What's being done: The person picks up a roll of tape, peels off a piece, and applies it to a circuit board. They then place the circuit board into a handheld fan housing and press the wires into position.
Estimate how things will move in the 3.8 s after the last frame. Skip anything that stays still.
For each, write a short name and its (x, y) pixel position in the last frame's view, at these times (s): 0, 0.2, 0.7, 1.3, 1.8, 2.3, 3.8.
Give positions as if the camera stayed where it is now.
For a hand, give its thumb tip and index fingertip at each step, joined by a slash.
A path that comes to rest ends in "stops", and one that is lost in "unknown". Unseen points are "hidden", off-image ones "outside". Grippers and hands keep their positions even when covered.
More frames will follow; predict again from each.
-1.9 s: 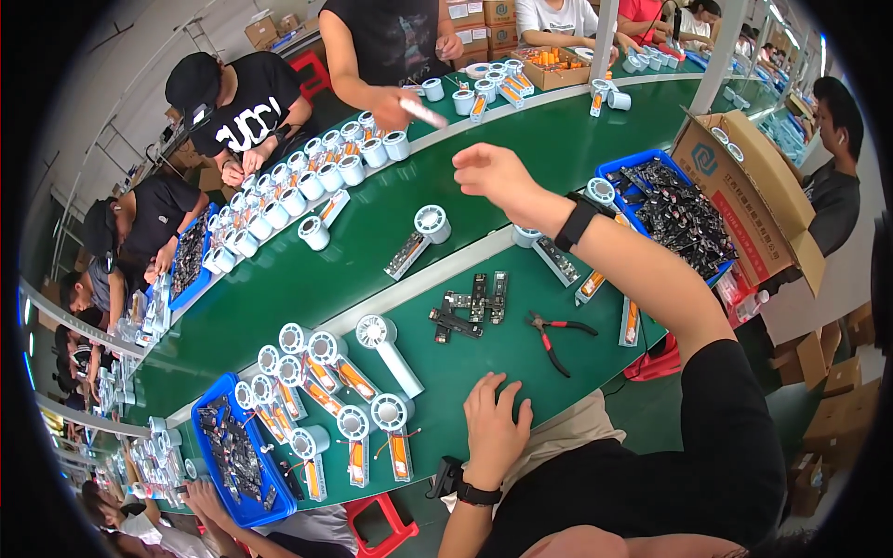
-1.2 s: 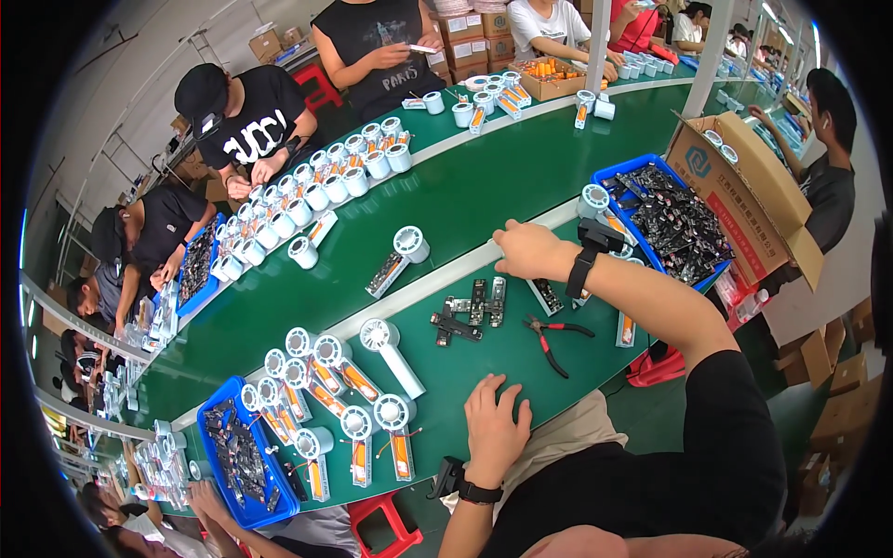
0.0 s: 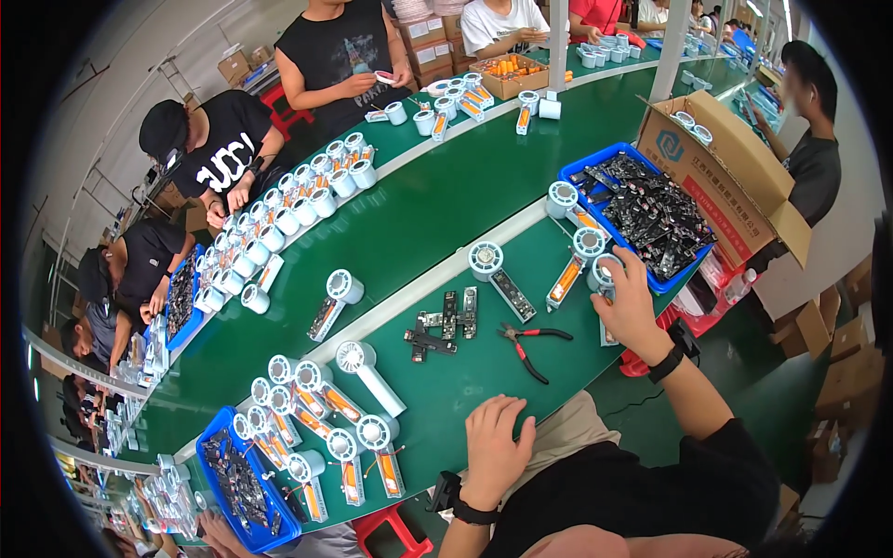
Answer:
light blue fan housing: (607, 290) (609, 291) (487, 398) (472, 395) (460, 395) (463, 397) (470, 410)
black circuit board: (449, 314) (449, 314) (449, 314) (454, 297) (465, 445) (448, 435) (467, 448)
left hand: (528, 421)/(521, 403) (533, 426)/(526, 409) (524, 433)/(476, 408) (488, 440)/(454, 416) (487, 450)/(462, 422) (458, 435)/(441, 412) (473, 456)/(461, 435)
right hand: (599, 297)/(601, 266) (603, 293)/(607, 263) (484, 400)/(478, 373) (449, 295)/(444, 280) (471, 436)/(467, 426) (462, 425)/(454, 417) (484, 443)/(473, 433)

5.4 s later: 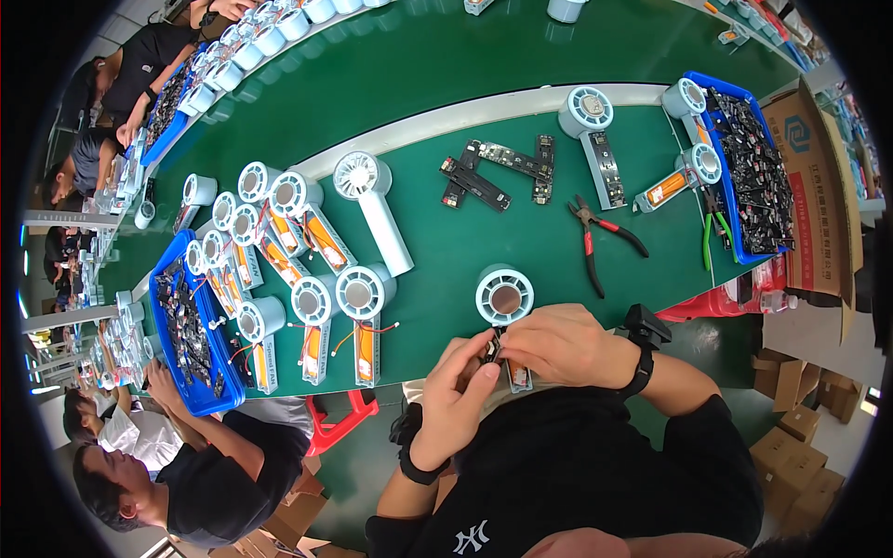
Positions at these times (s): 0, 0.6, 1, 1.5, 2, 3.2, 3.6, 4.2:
black circuit board: (490, 349) (489, 355) (488, 369) (494, 366) (502, 353) (502, 352) (504, 350) (507, 347)
light blue fan housing: hidden outside outside outside outside (364, 12) (369, 11) (361, 11)
light blue fan housing: (565, 8) (565, 8) (565, 8) (565, 8) (565, 8) (565, 8) (565, 8) (332, 17)
left hand: (491, 367)/(493, 334) (491, 367)/(499, 341) (498, 375)/(508, 349) (507, 368)/(504, 336) (519, 356)/(510, 322) (519, 355)/(511, 321) unknown
right hand: (508, 352)/(507, 342) (523, 358)/(506, 352) (525, 367)/(505, 365) (532, 370)/(537, 357) (397, 72)/(404, 62) (401, 12)/(403, 3) (395, 2)/outside (387, 24)/(392, 3)

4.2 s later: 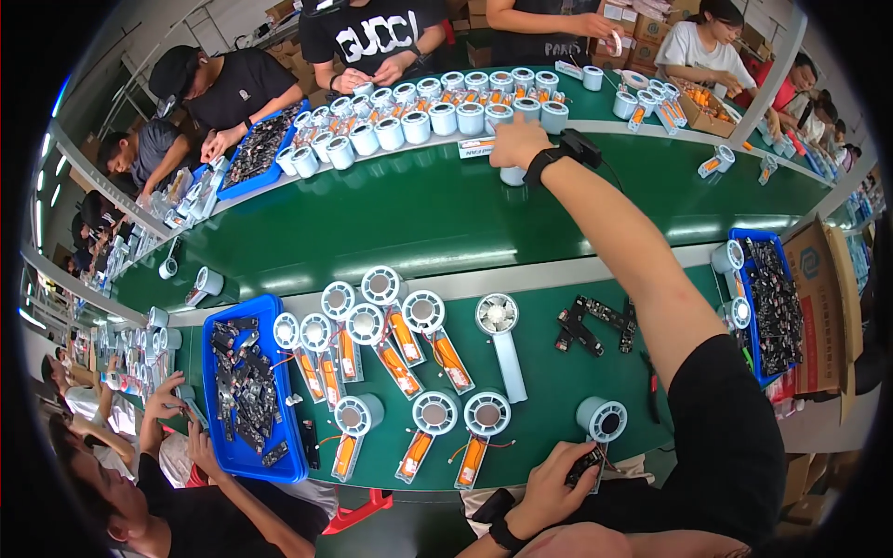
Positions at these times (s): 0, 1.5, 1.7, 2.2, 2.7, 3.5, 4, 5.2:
light blue fan housing: (600, 435) (595, 435) (595, 434) (594, 434) (603, 442) (617, 454) (627, 434) (635, 429)
black circuit board: (583, 465) (579, 465) (579, 462) (576, 462) (614, 451) (599, 464) (587, 466) (602, 461)
light blue fan housing: (486, 145) (541, 316) (527, 322) stops
light blue fan housing: (513, 172) (573, 267) (558, 271) (595, 288) (577, 453) (554, 402) (561, 395) (561, 395)
left hand: (596, 468)/(593, 442) (596, 466)/(592, 443) (594, 464)/(590, 442) (592, 463)/(587, 441) (613, 461)/(606, 432) (613, 462)/(607, 438) (596, 472)/(597, 445) (600, 465)/(608, 439)
right hand: (499, 161)/(503, 140) (585, 311)/(541, 296) (566, 317)/(519, 305) (604, 319)/(564, 293) (611, 474)/(567, 463) (599, 423)/(581, 421) (631, 479)/(625, 476) (625, 463)/(624, 457)

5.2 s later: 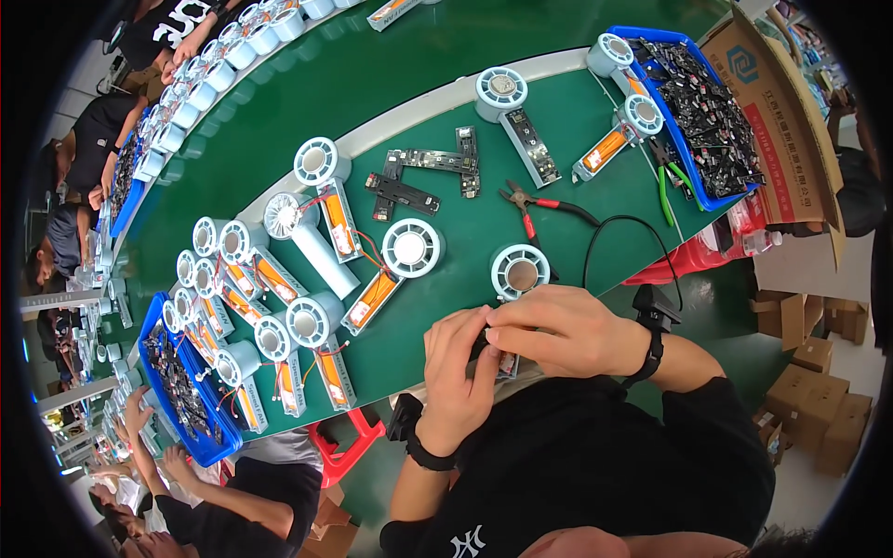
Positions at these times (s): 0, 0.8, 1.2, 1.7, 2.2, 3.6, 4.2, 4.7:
light blue fan housing: (518, 290) (521, 288) (520, 287) (512, 286) (513, 296) (518, 309) stops
black circuit board: (481, 342) (485, 347) (503, 332) (512, 329) (505, 336) (489, 325) (483, 333) (482, 341)
left hand: (492, 345)/(485, 311) (504, 348)/(496, 308) (506, 342)/(498, 308) (512, 344)/(504, 307) (511, 347)/(503, 310) (504, 343)/(512, 309) (489, 341)/(506, 310) (492, 341)/(501, 313)
right hand: (515, 340)/(495, 336) (523, 339)/(505, 344) (522, 336)/(506, 336) (534, 294)/(510, 291) (525, 312)/(513, 305) (536, 322)/(524, 310) (521, 320)/(514, 313) (520, 335)/(535, 323)

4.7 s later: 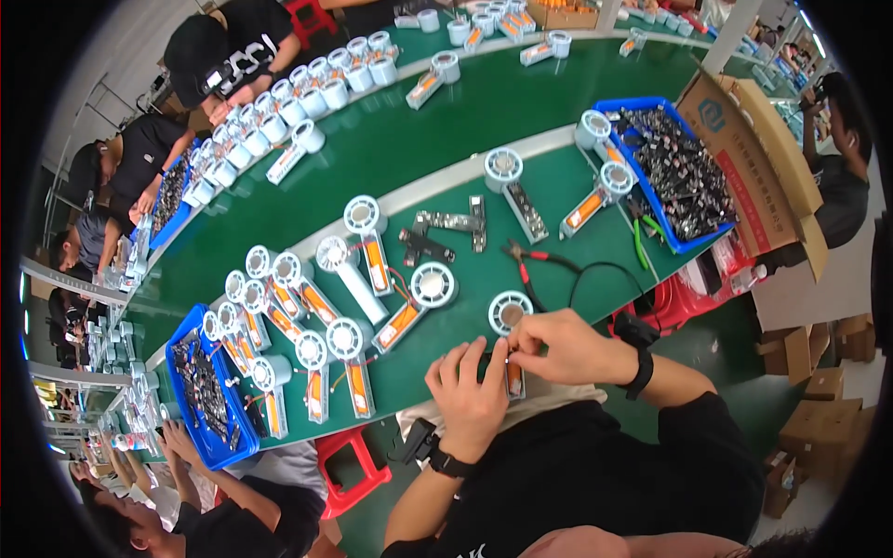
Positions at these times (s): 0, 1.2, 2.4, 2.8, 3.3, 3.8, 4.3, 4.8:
light blue fan housing: (512, 338) (514, 331) (512, 324) (509, 317) (464, 326) (270, 183) (247, 192) (247, 192)
black circuit board: (486, 365) (502, 358) (519, 353) (519, 346) (489, 340) (287, 184) (259, 191) (259, 191)
light blue fan housing: (434, 78) (434, 78) (434, 78) (434, 78) (434, 78) (434, 78) (246, 163) (257, 134)
left hand: (494, 368)/(501, 342) (514, 360)/(508, 338) (519, 350)/(509, 340) (527, 345)/(516, 341) (535, 336)/(519, 339) (478, 358)/(472, 363) stops
right hand: (516, 359)/(528, 349) (524, 345)/(518, 334) (532, 342)/(530, 326) (535, 344)/(536, 322) (550, 342)/(554, 303) (397, 160)/(386, 140) (322, 138)/(316, 132) (320, 137)/(310, 128)

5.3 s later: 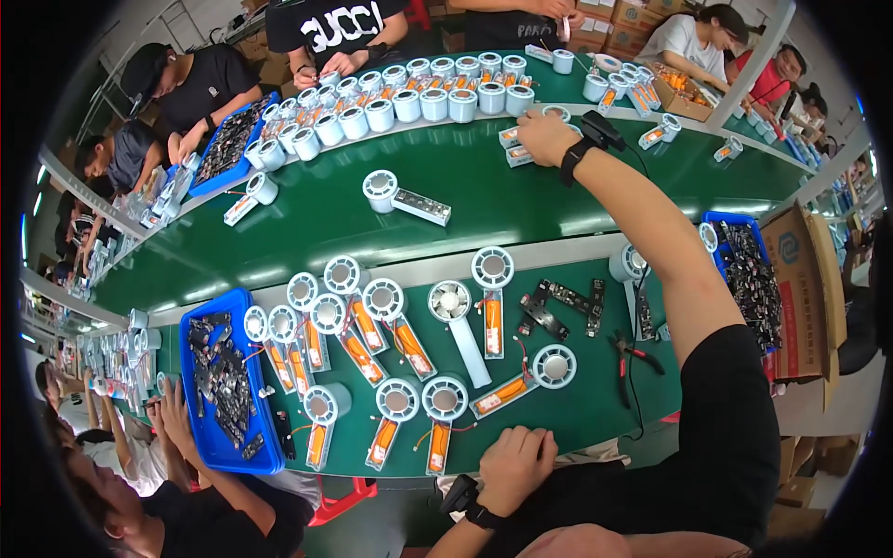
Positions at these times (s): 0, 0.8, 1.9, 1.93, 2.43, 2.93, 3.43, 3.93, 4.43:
light blue fan housing: (530, 130) (570, 439) (538, 375) (538, 375) (527, 372) (522, 377) (496, 373) (488, 368) (487, 370)
light blue fan housing: (533, 152) (612, 448) (602, 397) stops
black circuit board: (568, 296) (568, 296) (561, 298) (563, 297) (634, 361) stops
black smartphone: hidden hidden hidden hidden hidden hidden (766, 381) (743, 359) (735, 358)
left hand: (547, 435)/(543, 434) (504, 406)/(497, 385) (560, 451)/(576, 427) (558, 451)/(575, 426) (543, 446)/(557, 427) (541, 447)/(551, 430) (518, 438)/(520, 417) (511, 435)/(513, 410) (507, 437)/(512, 409)
right hand: (533, 148)/(526, 140) (620, 469)/(614, 463) (589, 309)/(581, 298) (590, 308)/(582, 297) (635, 376)/(644, 363) (626, 381)/(635, 375) (681, 417)/(683, 417) (737, 364)/(744, 362) (718, 368)/(731, 364)

